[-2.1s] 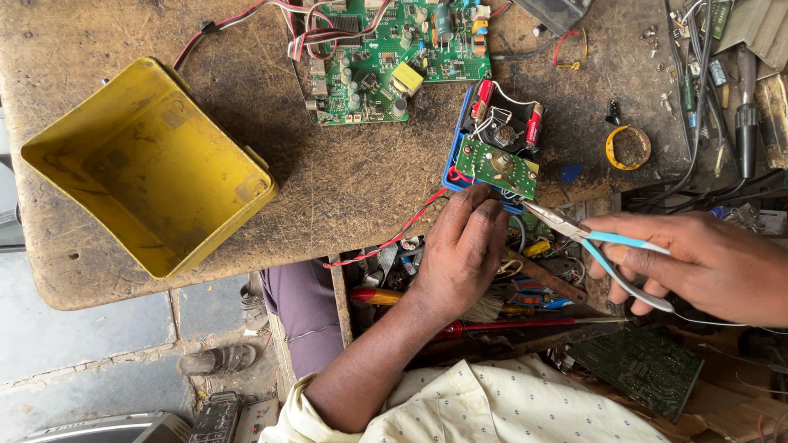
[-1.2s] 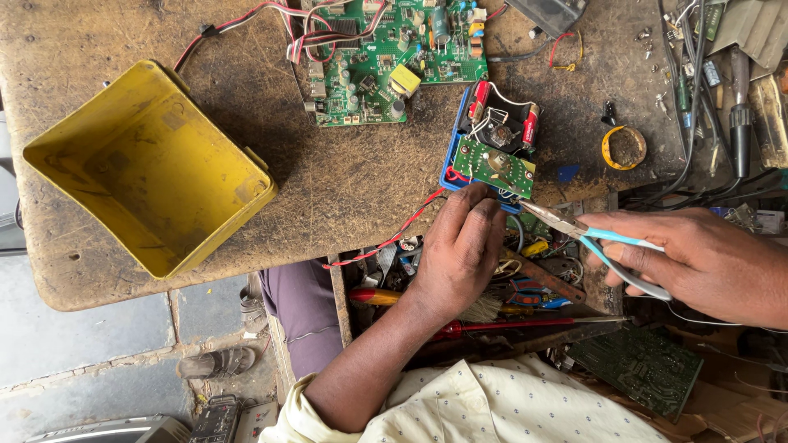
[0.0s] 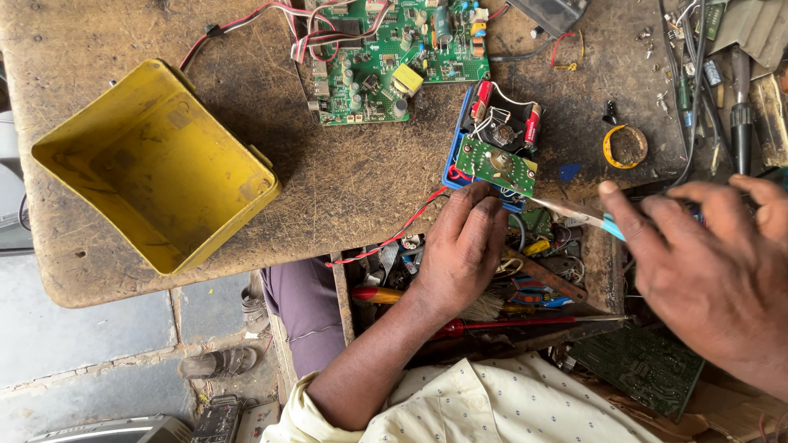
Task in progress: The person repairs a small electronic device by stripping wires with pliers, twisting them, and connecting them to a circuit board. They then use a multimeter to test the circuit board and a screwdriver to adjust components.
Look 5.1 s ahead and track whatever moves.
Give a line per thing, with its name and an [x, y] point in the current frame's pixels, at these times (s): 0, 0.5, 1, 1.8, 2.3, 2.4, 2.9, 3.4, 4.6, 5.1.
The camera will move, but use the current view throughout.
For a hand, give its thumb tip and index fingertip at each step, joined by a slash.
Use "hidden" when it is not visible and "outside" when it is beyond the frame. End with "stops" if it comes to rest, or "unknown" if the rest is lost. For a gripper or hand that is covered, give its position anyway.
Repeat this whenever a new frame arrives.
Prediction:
pliers with light blue handles: [597, 223] [595, 280] [613, 293] [572, 255] [576, 253] [576, 253] [580, 233] [581, 265] [544, 256] [544, 256]
left hand: [503, 217]/[497, 200] [501, 220]/[496, 203] [500, 221]/[498, 207] [502, 222]/[500, 206] [500, 222]/[498, 208] [500, 223]/[498, 207] [502, 224]/[497, 209] [500, 224]/[496, 207] [512, 223]/[503, 215] [518, 223]/[505, 218]
right hand: [647, 237]/[608, 195] [618, 295]/[579, 261] [637, 309]/[588, 270] [601, 265]/[555, 254] [598, 260]/[558, 245] [596, 259]/[560, 248] [632, 275]/[583, 223] [604, 290]/[586, 238] [497, 234]/[495, 224] [494, 232]/[487, 231]

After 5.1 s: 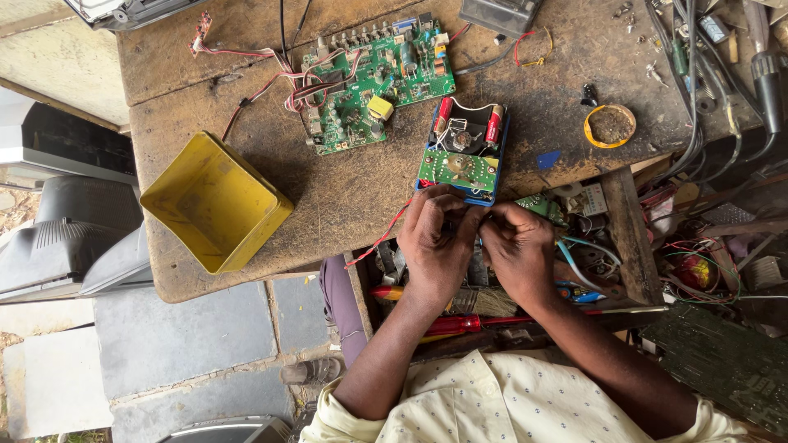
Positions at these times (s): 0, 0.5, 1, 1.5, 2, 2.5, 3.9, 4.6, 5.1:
twisted red and black test leads: [379, 240] [382, 239] [376, 236] [328, 276] [316, 288] [376, 245] [382, 252] [339, 266] [339, 266]
left hand: [481, 207]/[461, 203] [480, 207]/[461, 204] [461, 220]/[445, 208] [450, 245]/[418, 209] [405, 253]/[386, 219] [396, 257]/[385, 241] [379, 262]/[379, 246] [300, 245]/[250, 233] [278, 244]/[212, 256]
right hand: [482, 222]/[474, 221] [483, 222]/[476, 222] [502, 233]/[502, 222] [523, 223]/[536, 197] [510, 229]/[518, 212] [422, 222]/[408, 202] [436, 239]/[437, 238] [449, 252]/[458, 239] [545, 140]/[584, 85]

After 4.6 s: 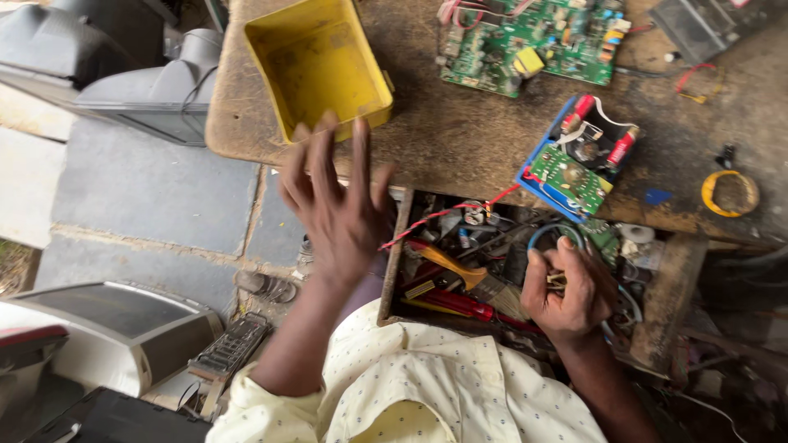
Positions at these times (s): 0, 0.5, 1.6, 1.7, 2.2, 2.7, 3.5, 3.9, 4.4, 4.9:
black back cover with red and white label: [708, 22] [708, 22] [685, 94] [645, 137] [594, 153] [604, 152] [559, 180] [563, 151] [578, 155] [577, 159]
left hand: [392, 168]/[362, 128] [374, 155]/[315, 131] [461, 246]/[426, 201] [479, 245]/[451, 197] [466, 236]/[442, 189] [550, 244]/[498, 153] [552, 225]/[533, 132] [548, 216]/[514, 107] [560, 215]/[517, 118] [558, 219]/[520, 125]
right hand: [537, 248]/[564, 239] [698, 185]/outside [679, 155]/[741, 31] [632, 191]/[679, 77] [575, 201]/[622, 96] [592, 209]/[635, 103] [599, 316]/[602, 298] [557, 330]/[556, 324] [549, 355]/[557, 343] [573, 365]/[572, 331]

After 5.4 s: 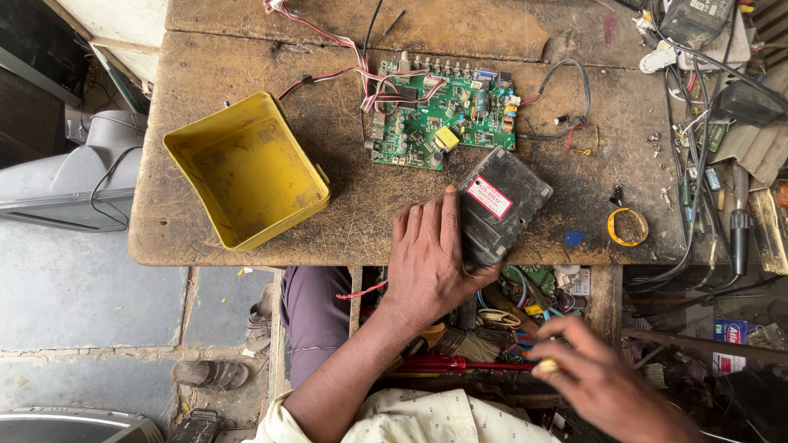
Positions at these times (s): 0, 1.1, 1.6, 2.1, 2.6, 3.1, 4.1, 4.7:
black back cover with red and white label: [502, 203] [491, 210] [489, 207] [491, 209] [489, 212] [490, 218] stops
small yellow screwdriver: [545, 365] [512, 155] [513, 150] [510, 157] [508, 155] [504, 157] [510, 147] [512, 166]
right hand: [539, 375]/[528, 351] [501, 162]/[529, 98] [495, 161]/[520, 96] [494, 165]/[511, 114] [492, 164]/[508, 114] [484, 164]/[497, 120] [495, 166]/[507, 114] [498, 168]/[511, 133]

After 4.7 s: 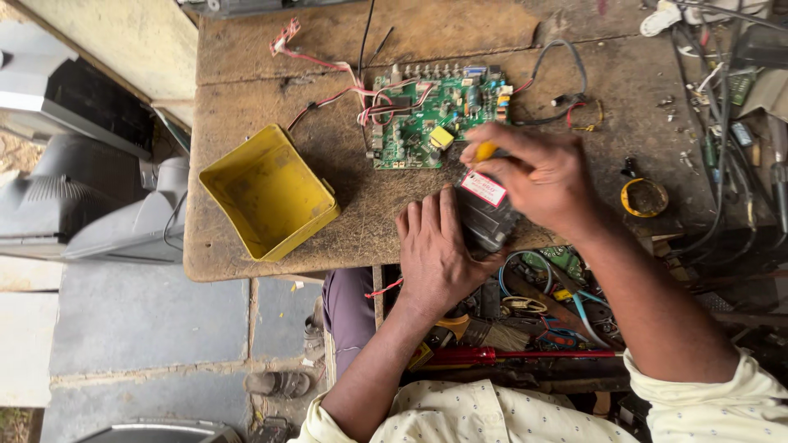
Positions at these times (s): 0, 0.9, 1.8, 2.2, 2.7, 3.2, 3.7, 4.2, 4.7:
blue analog multimeter: hidden hidden hidden hidden hidden hidden hidden [464, 184] [428, 223]
black back cover with red and white label: [488, 206] [491, 194] [485, 208] [484, 204] [482, 203] [481, 204] [490, 197] [437, 175] hidden
small yellow screwdriver: [484, 153] [673, 217] [507, 158] [481, 150] [478, 146] [470, 156] [586, 251] hidden hidden
left hand: [502, 249]/[448, 184] [500, 245]/[444, 185] [503, 251]/[444, 189] [502, 250]/[442, 187] [499, 248]/[440, 185] [498, 249]/[439, 187] [497, 259]/[472, 191] [434, 226]/[424, 197] [377, 253]/[421, 229]
right hand: [476, 157]/[473, 123] [650, 210]/[719, 180] [495, 162]/[514, 112] [476, 163]/[474, 112] [472, 157]/[468, 106] [470, 161]/[465, 127] [574, 250]/[588, 210] [520, 295]/[546, 248] [414, 296]/[470, 199]

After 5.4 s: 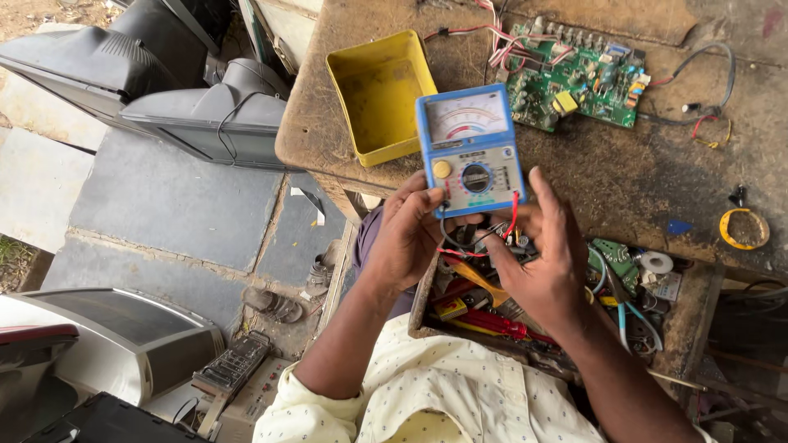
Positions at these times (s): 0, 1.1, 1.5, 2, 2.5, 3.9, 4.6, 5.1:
blue analog multimeter: [472, 151] [255, 56] [382, 74] [401, 86] [381, 102] stops
twisted red and black test leads: [492, 244] [439, 181] [581, 196] [544, 214] [542, 220] [348, 276] [480, 277] [431, 229]
left hand: [437, 192]/[458, 169] [214, 87]/[231, 62] [355, 96]/[369, 101] [388, 89]/[364, 98] [377, 107]/[357, 98] [241, 215]/[256, 211] [426, 268]/[413, 252] [528, 311]/[524, 282]
right hand: [485, 235]/[532, 173] [445, 315]/[434, 303] [565, 343]/[540, 311] [526, 331]/[511, 309] [523, 316]/[512, 287] [408, 323]/[405, 309] [604, 308]/[614, 285] [562, 290]/[566, 246]

